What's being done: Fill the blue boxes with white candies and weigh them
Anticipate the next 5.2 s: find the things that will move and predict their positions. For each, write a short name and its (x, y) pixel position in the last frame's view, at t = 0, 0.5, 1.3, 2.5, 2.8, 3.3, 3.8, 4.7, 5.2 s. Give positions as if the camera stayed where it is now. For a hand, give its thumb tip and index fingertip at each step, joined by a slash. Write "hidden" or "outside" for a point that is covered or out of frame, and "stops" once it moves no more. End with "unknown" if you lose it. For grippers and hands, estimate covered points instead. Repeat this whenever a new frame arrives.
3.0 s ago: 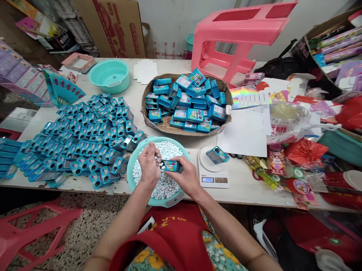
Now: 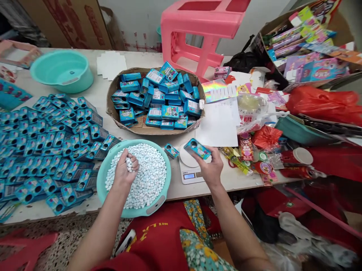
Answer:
blue candy box: (171, 151) (171, 151) (171, 151) (180, 155) (213, 169) (227, 169) (221, 175) stops
blue candy box: (198, 150) (149, 169) (201, 154) (199, 153) (199, 153) (201, 153) (160, 167) (149, 170) (77, 134)
left hand: (128, 150)/(129, 157) (123, 147)/(126, 157) (147, 152)/(147, 149) (146, 164)/(146, 164) (151, 157)/(151, 155) (201, 158)/(202, 151) (139, 152)/(147, 156) (118, 169)/(122, 163) (83, 137)/(60, 127)
right hand: (193, 154)/(200, 147) (145, 176)/(147, 164) (199, 156)/(205, 152) (181, 160)/(183, 152) (217, 176)/(221, 168) (213, 168)/(230, 159) (158, 172)/(160, 161) (149, 175)/(152, 161) (179, 157)/(188, 144)

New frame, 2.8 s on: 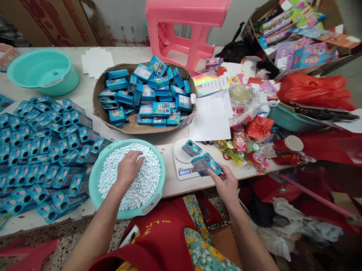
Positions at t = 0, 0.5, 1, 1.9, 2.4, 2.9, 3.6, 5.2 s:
blue candy box: (206, 164) (220, 162) (215, 169) (215, 169) (215, 169) (221, 162) (154, 171) (189, 149)
blue candy box: (192, 148) (193, 149) (154, 165) (149, 166) (76, 137) (97, 133) stops
left hand: (143, 157)/(144, 154) (194, 154)/(195, 147) (128, 152)/(137, 156) (106, 172)/(111, 166) (66, 141)/(39, 132) (96, 129)/(86, 133) (122, 162)/(123, 169) (156, 114)/(150, 109)
right hand: (210, 171)/(214, 162) (206, 163)/(223, 153) (149, 171)/(150, 161) (140, 176)/(143, 161) (170, 154)/(179, 141) (219, 162)/(227, 162) (150, 179)/(150, 167) (186, 150)/(190, 145)

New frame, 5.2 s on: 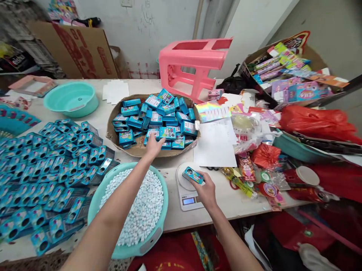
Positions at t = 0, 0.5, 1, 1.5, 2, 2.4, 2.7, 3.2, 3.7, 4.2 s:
blue candy box: (167, 132) (167, 132) (158, 137) (161, 200) (180, 209) (176, 231) (162, 231) (140, 210) (139, 202) (139, 201)
right hand: (191, 179)/(195, 173) (188, 180)/(194, 170) (159, 234)/(157, 224) (159, 210)/(167, 195) (189, 207)/(173, 197) (182, 212)/(156, 211) (162, 220)/(156, 209) (133, 223)/(134, 211) (129, 216)/(133, 203) (129, 212)/(133, 199)

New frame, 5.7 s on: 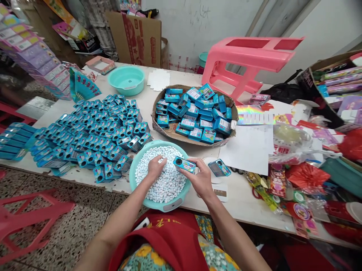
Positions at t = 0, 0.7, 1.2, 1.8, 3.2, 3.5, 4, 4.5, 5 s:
blue candy box: (219, 168) (219, 168) (219, 168) (219, 168) (229, 166) (228, 166) stops
blue candy box: (185, 165) (172, 167) (173, 166) (174, 166) (242, 209) (241, 209) (243, 207) stops
left hand: (167, 158)/(165, 161) (159, 145)/(158, 150) (164, 142)/(162, 150) (166, 143)/(165, 150) (223, 160)/(222, 161) (224, 160)/(228, 161) (228, 157)/(226, 155) (182, 158)/(180, 159) (187, 160)/(186, 159)
right hand: (182, 168)/(186, 161) (168, 171)/(171, 163) (170, 170)/(172, 162) (171, 168)/(173, 161) (243, 209)/(247, 206) (243, 209)/(246, 206) (244, 206)/(248, 204) stops

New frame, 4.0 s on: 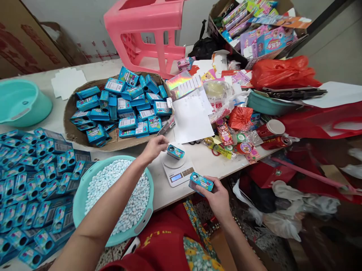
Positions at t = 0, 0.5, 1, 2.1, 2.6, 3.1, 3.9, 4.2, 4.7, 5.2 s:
blue candy box: (175, 152) (175, 152) (175, 152) outside outside outside stops
blue candy box: (201, 183) (204, 182) (204, 183) (174, 157) (174, 157) (174, 157) (133, 186) (124, 195) (150, 175) (177, 157)
left hand: (168, 146)/(167, 144) (124, 176)/(125, 176) (131, 174)/(132, 172) outside outside unknown
right hand: (198, 185)/(203, 178) (201, 184)/(207, 177) (200, 183)/(206, 177) (177, 162)/(188, 152) (177, 162)/(185, 154) (188, 160)/(189, 154) (120, 202)/(121, 187) (111, 210)/(108, 198) (140, 186)/(144, 173) (173, 163)/(182, 150)

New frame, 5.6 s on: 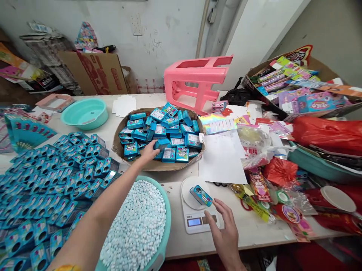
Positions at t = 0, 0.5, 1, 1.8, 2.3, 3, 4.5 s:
blue candy box: (162, 144) (149, 185) outside (151, 221) (133, 229) (134, 232) (153, 225)
left hand: (160, 151)/(161, 144) (143, 188)/(146, 186) (152, 197)/(154, 188) (122, 205)/(125, 207) (99, 213)/(104, 217) (107, 218)/(110, 225) (139, 206)/(136, 208)
right hand: (208, 214)/(211, 202) (164, 216)/(173, 195) outside/(147, 266) (144, 234)/(149, 217) (118, 249)/(124, 230) (123, 253)/(129, 233) (145, 242)/(153, 223)

